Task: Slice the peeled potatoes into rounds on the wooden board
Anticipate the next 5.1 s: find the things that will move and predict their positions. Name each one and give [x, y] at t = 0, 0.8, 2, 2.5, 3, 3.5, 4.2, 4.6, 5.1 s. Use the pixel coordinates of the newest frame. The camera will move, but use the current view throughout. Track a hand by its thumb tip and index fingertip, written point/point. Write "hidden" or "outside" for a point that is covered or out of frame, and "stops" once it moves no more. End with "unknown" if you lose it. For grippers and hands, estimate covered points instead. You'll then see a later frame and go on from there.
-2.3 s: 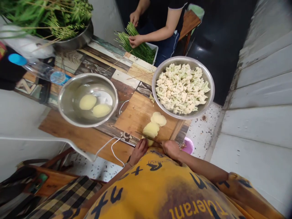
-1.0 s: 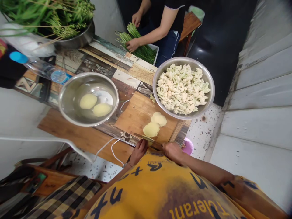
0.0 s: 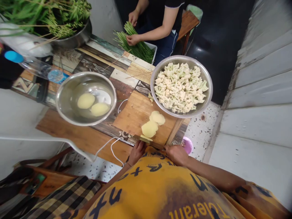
right hand: [167, 152]/[167, 152] [162, 144]/[163, 147] [163, 147]/[162, 148] unknown

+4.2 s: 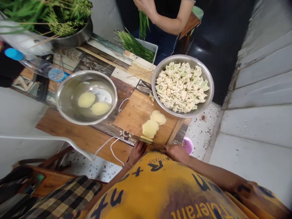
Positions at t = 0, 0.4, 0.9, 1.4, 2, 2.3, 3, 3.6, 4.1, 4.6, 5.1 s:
right hand: [166, 151]/[168, 152] [169, 152]/[169, 152] [169, 153]/[167, 153] [162, 145]/[164, 147] [169, 153]/[169, 154] [169, 153]/[169, 154] [167, 152]/[167, 153] [164, 145]/[164, 148] [168, 153]/[169, 154] [168, 153]/[167, 153] [161, 145]/[163, 148]

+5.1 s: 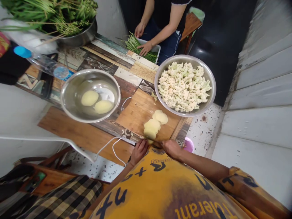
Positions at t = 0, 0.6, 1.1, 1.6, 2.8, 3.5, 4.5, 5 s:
cleaver: [148, 139] [149, 142] [149, 142] [148, 139] [169, 125] [172, 125] [169, 124] [167, 124]
peeled potato piece: [150, 142] hidden hidden [150, 142] [133, 117] stops
large stack of potato slices: [152, 128] [152, 128] [152, 128] [152, 128] [152, 128] [154, 125] [109, 103] hidden
left hand: [147, 147]/[150, 143] [146, 149]/[149, 144] [146, 149]/[149, 145] [146, 148]/[149, 143] [136, 117]/[131, 114] [154, 133]/[153, 116] [112, 103]/[111, 99] unknown
right hand: [163, 145]/[165, 147] [169, 153]/[170, 153] [170, 153]/[169, 153] [164, 146]/[163, 148] [179, 137]/[180, 141] [181, 137]/[181, 141] [180, 135]/[178, 138] [179, 137]/[177, 140]

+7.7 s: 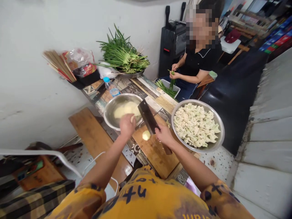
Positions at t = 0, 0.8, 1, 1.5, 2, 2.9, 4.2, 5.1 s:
cleaver: hidden [167, 148] [164, 147] [160, 150] [158, 156] [158, 150] [160, 157] [160, 156]
peeled potato piece: [146, 135] [152, 143] [158, 146] [157, 151] [156, 151] [156, 152] hidden hidden
left hand: [137, 120]/[137, 118] [155, 147]/[150, 138] [161, 152]/[156, 148] [160, 152]/[157, 156] unknown

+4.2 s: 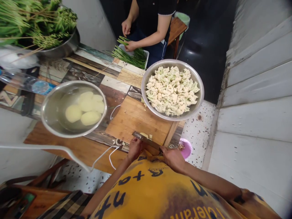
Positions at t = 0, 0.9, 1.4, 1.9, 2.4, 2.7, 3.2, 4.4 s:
cleaver: [146, 140] [145, 139] [142, 135] [145, 139] [145, 135] [144, 134] [148, 140] [145, 142]
right hand: [164, 154]/[162, 151] [162, 154]/[161, 151] [157, 148]/[156, 146] [162, 153]/[160, 151] [161, 149]/[159, 149] [159, 148]/[159, 148] [164, 152]/[165, 153] [166, 155]/[162, 152]

